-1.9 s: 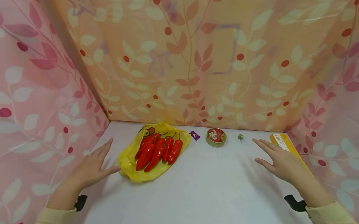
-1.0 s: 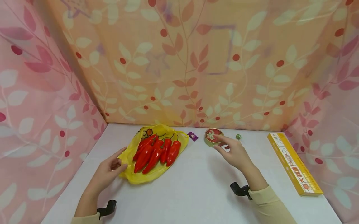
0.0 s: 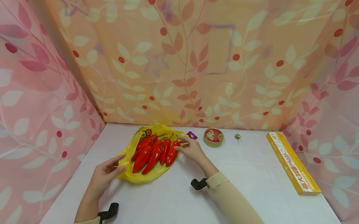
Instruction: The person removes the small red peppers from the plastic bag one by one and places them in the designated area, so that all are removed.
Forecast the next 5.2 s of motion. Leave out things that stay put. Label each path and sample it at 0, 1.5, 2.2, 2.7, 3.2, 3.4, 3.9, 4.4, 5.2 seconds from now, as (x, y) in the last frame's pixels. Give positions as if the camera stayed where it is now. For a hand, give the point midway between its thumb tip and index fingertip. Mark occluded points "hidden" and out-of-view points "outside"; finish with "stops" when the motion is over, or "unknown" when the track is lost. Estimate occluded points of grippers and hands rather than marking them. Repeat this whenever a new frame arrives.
small red pepper: (172, 153) (187, 157) (211, 154) (230, 155) (248, 158) (255, 160) (262, 167) (263, 173) (265, 176)
right hand: (175, 143) (182, 149) (208, 143) (227, 144) (246, 148) (252, 149) (259, 156) (259, 163) (261, 159)

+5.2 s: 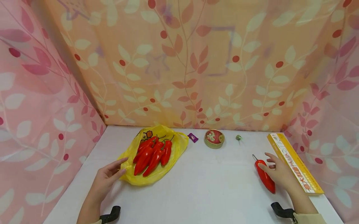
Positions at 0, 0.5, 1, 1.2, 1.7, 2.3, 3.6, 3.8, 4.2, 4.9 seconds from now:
small red pepper: (154, 162) (154, 162) (154, 162) (154, 162) (154, 162) (154, 162) (154, 162) (154, 161) (162, 160) (176, 159)
right hand: (262, 160) (244, 150) (223, 148) (213, 150) (190, 150) (172, 149) (156, 151) (156, 149) (162, 145) (172, 146)

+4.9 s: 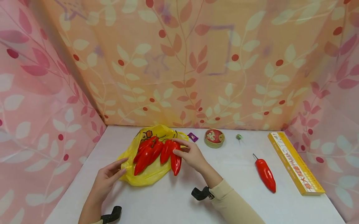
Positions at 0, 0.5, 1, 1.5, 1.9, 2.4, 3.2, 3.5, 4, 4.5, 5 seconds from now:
small red pepper: (176, 159) (189, 162) (207, 160) (226, 164) (234, 165) (250, 170) (255, 176) stops
right hand: (171, 146) (185, 150) (201, 147) (218, 152) (230, 154) (246, 161) (250, 167) (250, 167) (250, 166) (243, 156) (223, 150)

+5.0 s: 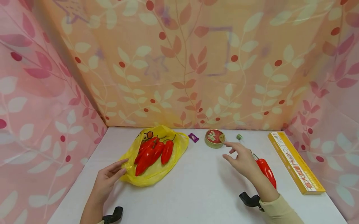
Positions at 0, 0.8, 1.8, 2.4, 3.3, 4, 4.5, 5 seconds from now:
small red pepper: (167, 152) (167, 152) (167, 153) (166, 154) (173, 162) (196, 163) (216, 164) (233, 169)
right hand: (223, 150) (191, 145) (166, 144) (164, 146) (167, 152) (191, 153) (211, 154) (229, 159)

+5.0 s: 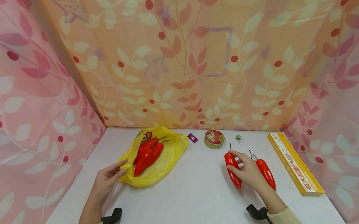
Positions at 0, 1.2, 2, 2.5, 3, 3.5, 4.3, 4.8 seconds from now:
small red pepper: (233, 170) (248, 176) (247, 177) (247, 176) stops
right hand: (228, 160) (242, 166) (242, 164) (224, 157) (196, 151) (173, 149) (148, 150) (144, 154)

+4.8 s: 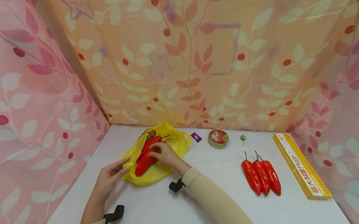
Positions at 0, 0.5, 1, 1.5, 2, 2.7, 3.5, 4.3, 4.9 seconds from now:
small red pepper: (146, 162) (156, 157) (169, 157) (183, 155) (200, 161) (222, 168) (239, 175) (241, 178) (241, 178)
right hand: (148, 153) (155, 142) (165, 143) (180, 143) (195, 152) (217, 157) (235, 164) (235, 166) (226, 157)

